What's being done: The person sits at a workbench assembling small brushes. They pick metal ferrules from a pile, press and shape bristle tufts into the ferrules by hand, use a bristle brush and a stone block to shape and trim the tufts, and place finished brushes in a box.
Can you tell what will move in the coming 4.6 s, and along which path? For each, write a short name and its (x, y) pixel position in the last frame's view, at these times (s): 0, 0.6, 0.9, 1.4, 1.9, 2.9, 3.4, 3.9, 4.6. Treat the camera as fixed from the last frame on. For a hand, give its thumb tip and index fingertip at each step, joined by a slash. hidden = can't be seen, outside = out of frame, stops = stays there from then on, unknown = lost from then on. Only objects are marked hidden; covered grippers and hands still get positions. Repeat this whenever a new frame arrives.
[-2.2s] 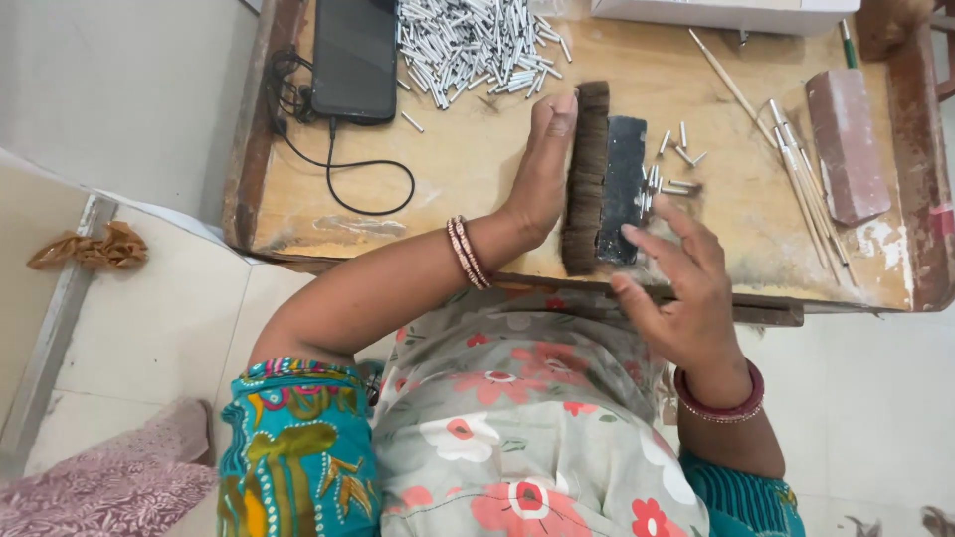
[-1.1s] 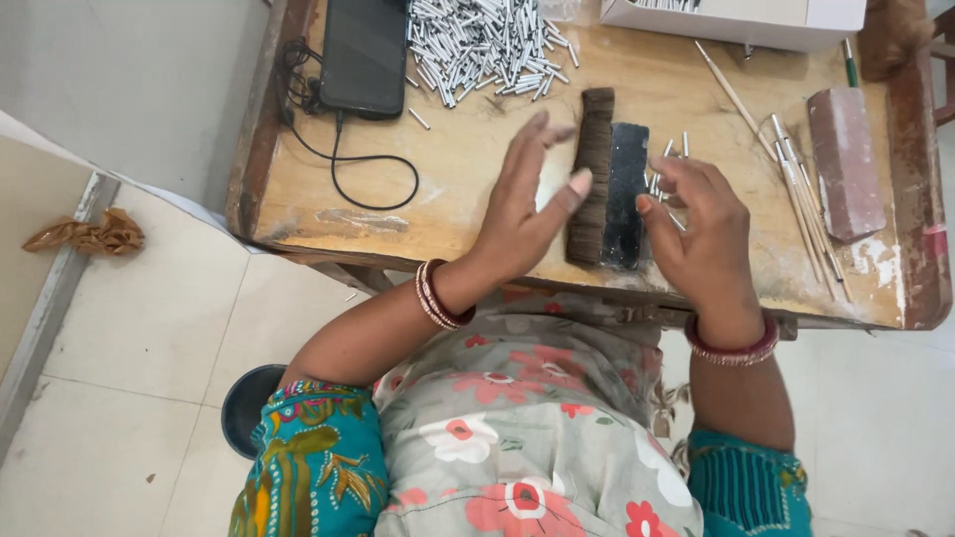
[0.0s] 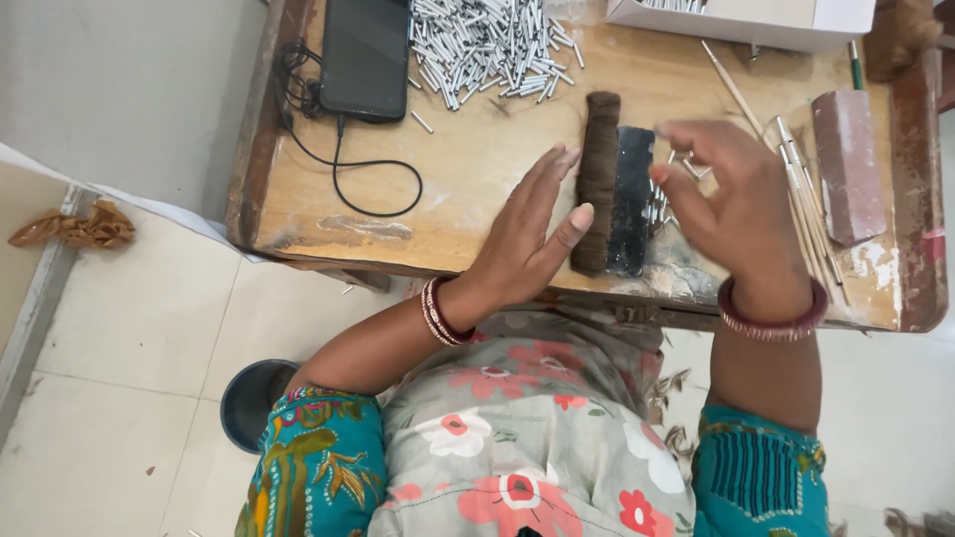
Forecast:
large bundle of brown bristles: (595, 209) (595, 209) (595, 209) (595, 209) (595, 209) (591, 213) (595, 205) (605, 204) (614, 126)
smaller bundle of brown bristles: (603, 119) (603, 119) (601, 137) (594, 152) (595, 149) (611, 115) (680, 73) (768, 118) (642, 187)
left hand: (591, 220)/(574, 157) (606, 291)/(600, 199) (603, 298)/(598, 205) (611, 298)/(598, 201) (611, 298)/(601, 200) (599, 153)/(591, 102) (593, 154)/(599, 109) (577, 265)/(613, 142) (595, 161)/(600, 133)
right hand: (649, 171)/(663, 129) (606, 156)/(620, 85) (598, 182)/(595, 101) (599, 182)/(599, 137) (608, 172)/(596, 135) (617, 140)/(599, 114) (662, 107)/(653, 74) (738, 143)/(745, 116) (628, 206)/(624, 178)

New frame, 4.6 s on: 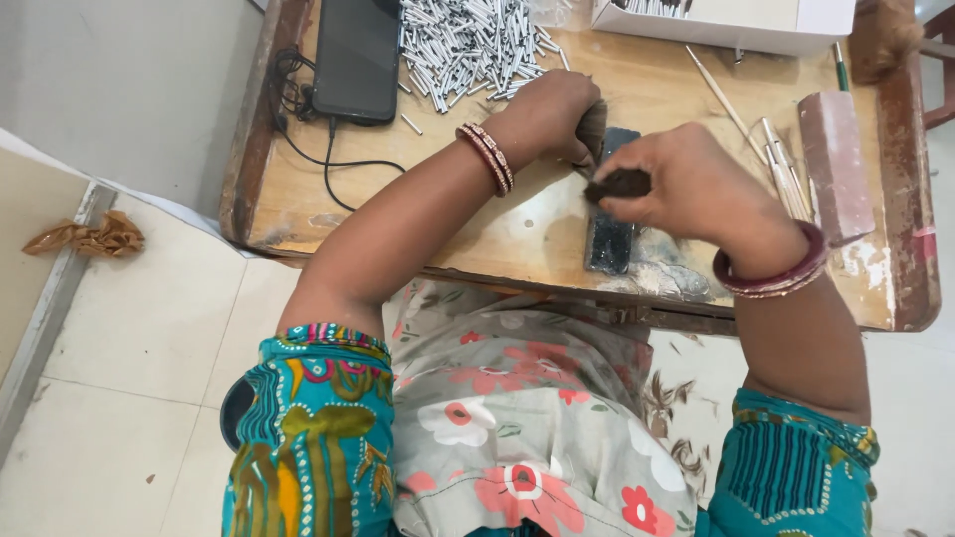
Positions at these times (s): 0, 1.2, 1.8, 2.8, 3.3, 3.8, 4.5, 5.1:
smaller bundle of brown bristles: (619, 185) (569, 219) stops
small brown bristle tuft: hidden hidden hidden hidden hidden hidden (569, 263) (618, 305)
left hand: (579, 162)/(583, 135) (548, 145)/(565, 118) (530, 157)/(557, 129) (538, 166)/(565, 133) (522, 237)/(556, 184) (534, 234)/(507, 179) (563, 276)/(558, 266) (593, 298)/(586, 297)
right hand: (607, 204)/(601, 177) (570, 216)/(565, 198) (595, 198)/(590, 169) (618, 246)/(634, 201) (567, 279)/(592, 239) (580, 272)/(584, 267) (576, 262)/(586, 266) (608, 301)/(618, 286)

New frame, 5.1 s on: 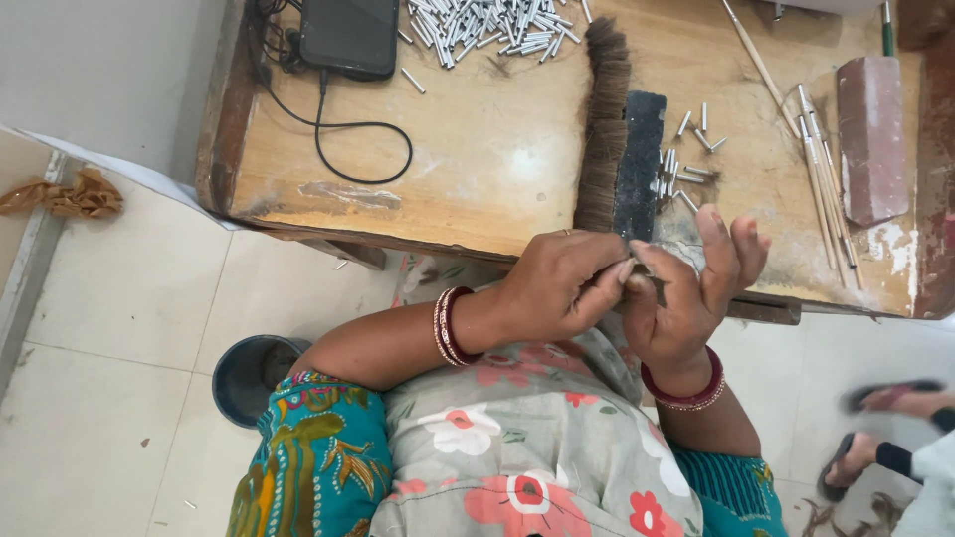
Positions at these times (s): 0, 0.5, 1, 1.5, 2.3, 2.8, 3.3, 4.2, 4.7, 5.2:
small brown bristle tuft: (649, 277) (618, 261) (619, 270) (653, 257) (661, 274) (643, 269) (651, 287) (643, 288) hidden hidden
silver metal ferrule: hidden hidden hidden hidden (649, 261) (632, 259) (641, 278) (634, 279) (671, 192) (671, 192)
left hand: (624, 270)/(616, 269) (609, 262)/(604, 264) (600, 264)/(595, 258) (441, 86)/(450, 73) (626, 245)/(634, 243) (614, 258)/(621, 254) (619, 269)/(625, 265) (617, 275)/(629, 271) (601, 258)/(595, 146) (584, 225)/(561, 137)
right hand: (637, 272)/(646, 256) (606, 294)/(636, 241) (625, 270)/(633, 266) (661, 262)/(676, 251) (666, 288)/(676, 270) (612, 286)/(654, 264) (644, 272)/(661, 273) (632, 274)/(647, 279) (663, 214)/(694, 193) (620, 244)/(638, 236)

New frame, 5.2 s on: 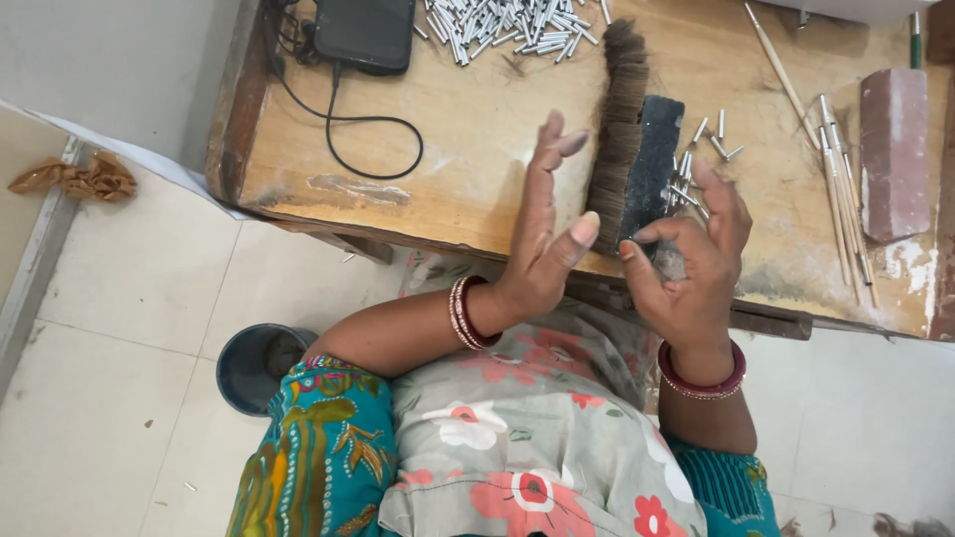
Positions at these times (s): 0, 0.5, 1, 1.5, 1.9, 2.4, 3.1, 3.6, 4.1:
small brown bristle tuft: hidden (593, 225) (645, 241) (648, 272) (631, 246) (657, 265) (695, 260) (701, 258) (680, 259)
left hand: (592, 222)/(572, 134) (583, 245)/(590, 208) (585, 247)/(582, 228) (639, 276)/(624, 276) (622, 248)/(611, 255) (640, 259)/(629, 260) (521, 51)/(523, 44) (531, 157)/(537, 135) (647, 230)/(652, 230)
right hand: (625, 244)/(643, 237) (604, 227)/(615, 230) (640, 239)/(650, 232) (648, 275)/(651, 269) (643, 284)/(675, 239) (660, 265)/(663, 264) (706, 263)/(710, 256) (692, 257)/(701, 250) (694, 275)/(689, 260)

